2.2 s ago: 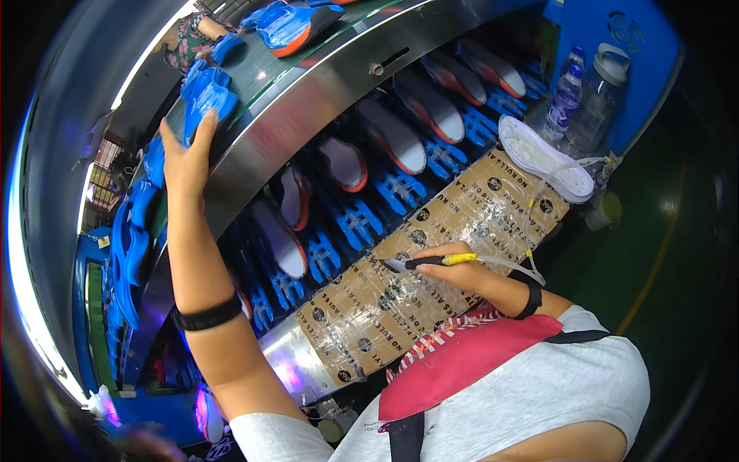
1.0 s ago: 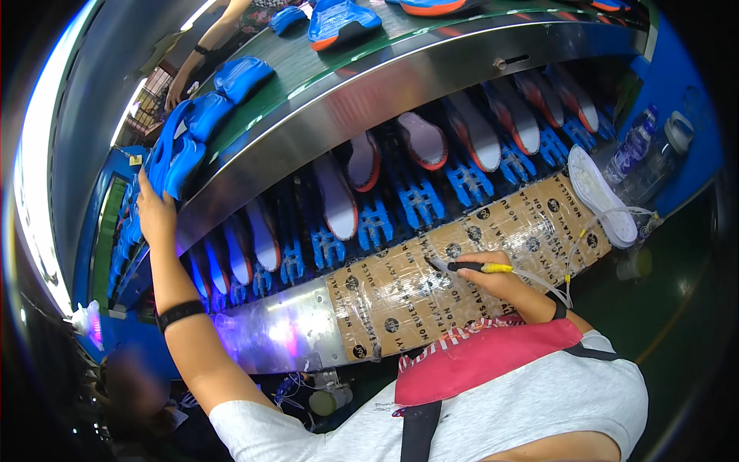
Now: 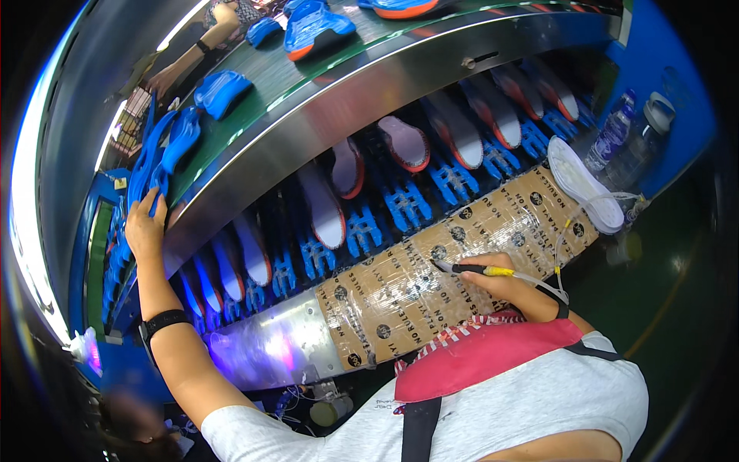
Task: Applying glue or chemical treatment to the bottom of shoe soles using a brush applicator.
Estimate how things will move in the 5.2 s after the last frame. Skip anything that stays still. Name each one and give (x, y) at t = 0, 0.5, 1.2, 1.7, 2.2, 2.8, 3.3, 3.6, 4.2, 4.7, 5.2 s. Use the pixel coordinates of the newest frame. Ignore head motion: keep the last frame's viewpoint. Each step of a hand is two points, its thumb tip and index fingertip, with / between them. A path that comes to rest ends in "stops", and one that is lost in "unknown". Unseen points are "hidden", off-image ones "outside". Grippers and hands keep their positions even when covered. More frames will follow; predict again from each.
glue brush with yellow-taped handle and tube: (471, 269) (477, 268) (492, 255) (487, 256) (501, 249) (422, 309) (426, 304) (427, 319) (430, 334) (424, 335) (437, 339)
blue shoe sole with orange trim: (148, 167) (152, 150) (207, 121) (252, 181) (366, 248) (386, 270) (362, 270) (349, 277) (337, 256) (406, 275) (399, 296)
left hand: (160, 196)/(153, 187) (148, 184)/(138, 175) (179, 141)/(171, 126) (214, 226)/(260, 164) (351, 271)/(388, 243) (384, 295)/(410, 271) (354, 294)/(387, 268) (342, 296)/(369, 262) (323, 292)/(359, 260) (377, 273)/(393, 260) (382, 286)/(396, 286)
right hand: (465, 277)/(460, 265) (473, 276)/(467, 265) (482, 262)/(479, 251) (481, 263)/(476, 250) (493, 252)/(486, 242) (410, 309)/(407, 298) (413, 314)/(404, 301) (413, 331)/(404, 316) (424, 348)/(409, 336) (424, 348)/(408, 340) (431, 341)/(416, 341)

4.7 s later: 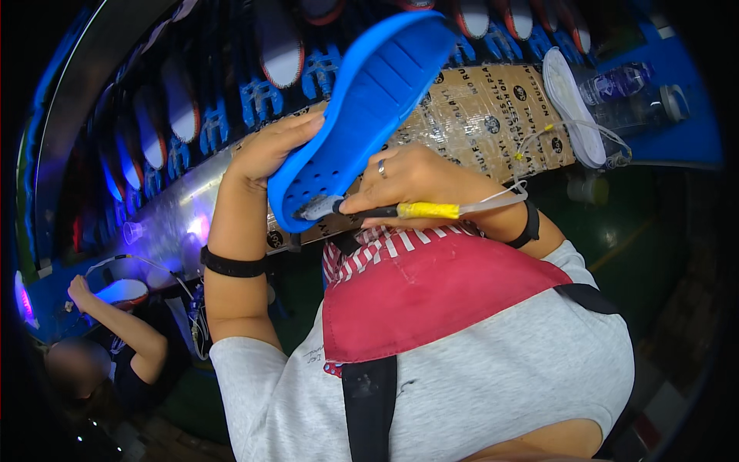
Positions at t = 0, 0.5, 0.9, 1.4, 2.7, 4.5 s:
glue brush with yellow-taped handle and tube: (376, 210) (392, 219) (394, 194) (415, 157) (345, 135) (362, 198)
blue shoe sole with orange trim: (360, 121) (345, 151) (333, 151) (261, 145) (295, 126) (225, 111)
left hand: (317, 117)/(340, 107) (320, 137)/(338, 142) (304, 148)/(320, 150) (243, 162)/(275, 128) (268, 178)/(320, 130) (208, 197)/(245, 106)
right hand: (374, 231)/(353, 215) (382, 221)/(362, 219) (387, 204)/(371, 197) (406, 172)/(395, 150) (324, 137)/(324, 115) (347, 222)/(327, 196)

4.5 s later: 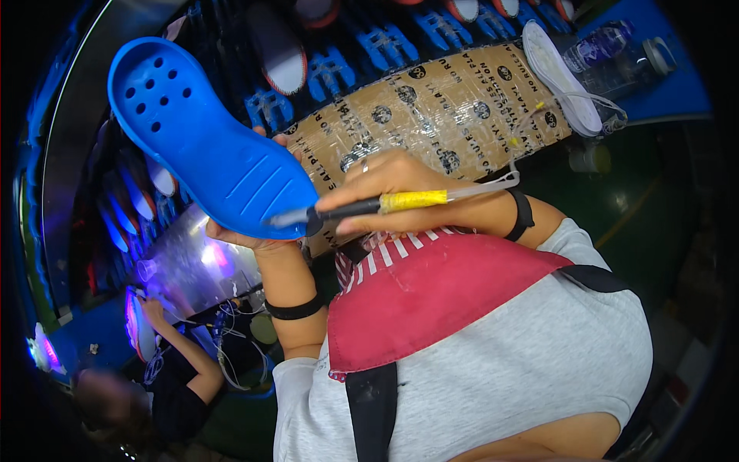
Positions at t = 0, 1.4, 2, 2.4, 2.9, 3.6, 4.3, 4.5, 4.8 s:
glue brush with yellow-taped handle and tube: (356, 208) (371, 247) (374, 236) (355, 249) (363, 209) (462, 117) (469, 116) (466, 116) (466, 121)
blue shoe sole with orange trim: (214, 144) (329, 160) (312, 179) (312, 154) (301, 153) (223, 124) hidden hidden hidden
left hand: (211, 228)/(233, 135) (260, 154)/(307, 138) (246, 177)/(287, 160) (248, 157)/(295, 141) (245, 174)/(292, 145) (199, 230)/(225, 127) unknown
right hand: (345, 233)/(322, 210) (369, 251)/(346, 254) (383, 240)/(357, 242) (354, 256)/(336, 256) (356, 229)/(338, 213) (446, 133)/(438, 105) (460, 123)/(450, 104) (457, 125)/(447, 107) (457, 131)/(448, 112)

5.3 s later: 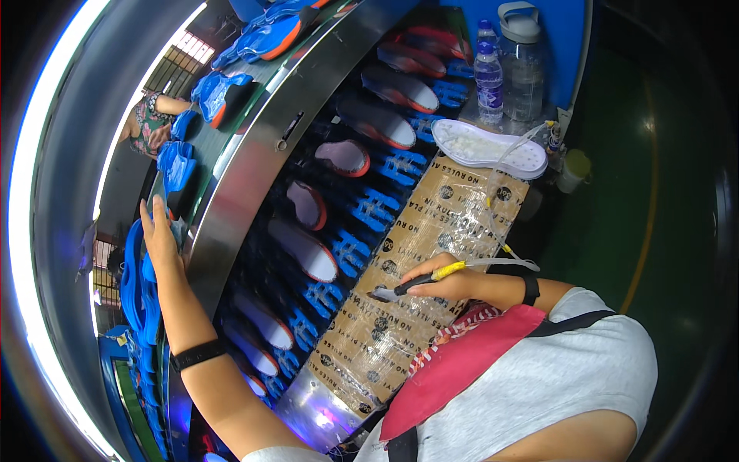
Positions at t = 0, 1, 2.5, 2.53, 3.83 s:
glue brush with yellow-taped handle and tube: (418, 281) (414, 283) (405, 291) (405, 290) (415, 294)
blue shoe sole with orange trim: hidden hidden (134, 317) (133, 317) (179, 335)
left hand: (157, 195)/(147, 203) (163, 302)/(142, 300) (153, 344)/(145, 360) (148, 341)/(137, 355) (193, 400)/(177, 378)

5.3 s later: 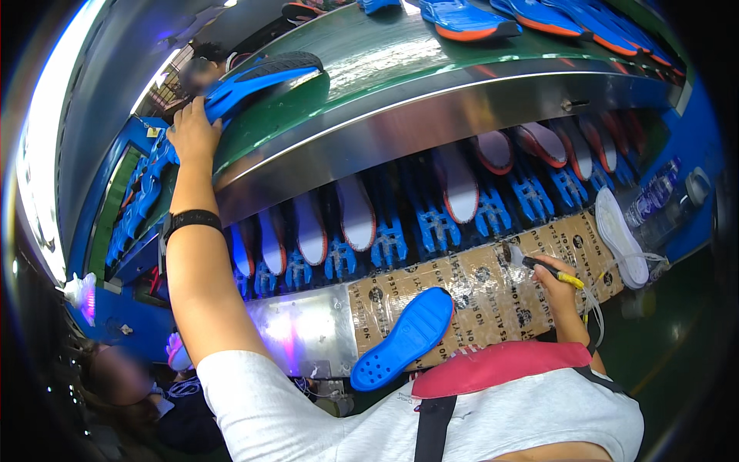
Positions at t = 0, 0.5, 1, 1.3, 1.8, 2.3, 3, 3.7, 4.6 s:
glue brush with yellow-taped handle and tube: (545, 268) (530, 258) (521, 259) (527, 255) (523, 241) (518, 239) (511, 238) (514, 244) (507, 250)
blue shoe sole with orange trim: (256, 83) (229, 118) stops
left hand: (218, 126)/(201, 94) (158, 121)/(155, 123) (158, 189)/(149, 184) (174, 182)/(154, 170) (192, 156)/(177, 139) (185, 147)/(176, 150) (178, 164)/(168, 165) (193, 154)/(187, 138) (219, 111)/(206, 76)
right hand: (537, 269)/(535, 260) (521, 260)/(519, 250) (514, 262)/(512, 252) (521, 258)/(519, 247) (512, 244)/(514, 233) (507, 241)/(509, 229) (501, 241)/(501, 229) (502, 248)/(503, 234) (496, 253)/(496, 240)

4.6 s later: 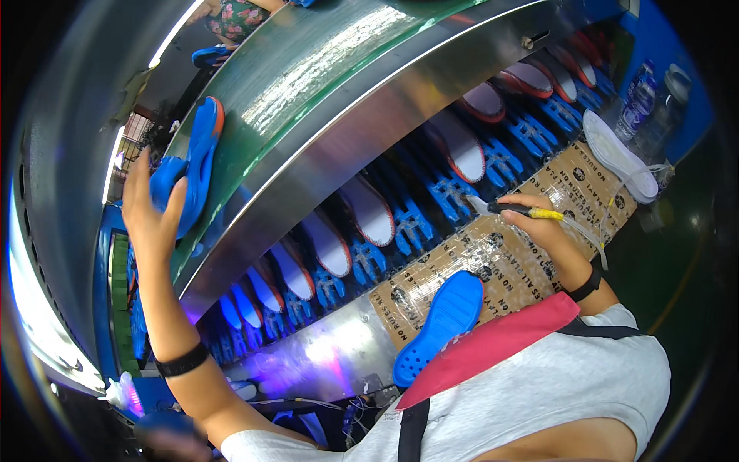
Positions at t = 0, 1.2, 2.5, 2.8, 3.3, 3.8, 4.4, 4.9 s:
glue brush with yellow-taped handle and tube: (515, 209) (519, 213) (560, 218) (566, 219) (568, 222) (560, 219) (550, 225) (499, 276)
blue shoe sole with orange trim: (441, 326) (441, 326) (449, 338) (470, 354) (473, 355) (454, 315) (448, 280) (466, 269)
blue shoe sole with orange trim: (199, 159) (203, 144) (188, 182) stops
left hand: (172, 181)/(144, 152) (200, 176)/(191, 156) (445, 355)/(419, 325) (462, 385)/(459, 361) (464, 382)/(460, 364) (426, 321)/(460, 303) (435, 301)/(470, 282) (461, 303)/(483, 282)
right hand: (505, 216)/(501, 202) (509, 221)/(505, 206) (554, 225)/(549, 209) (558, 225)/(554, 210) (563, 225)/(557, 212) (552, 224)/(545, 212) (539, 233)/(526, 223) (490, 280)/(489, 266)

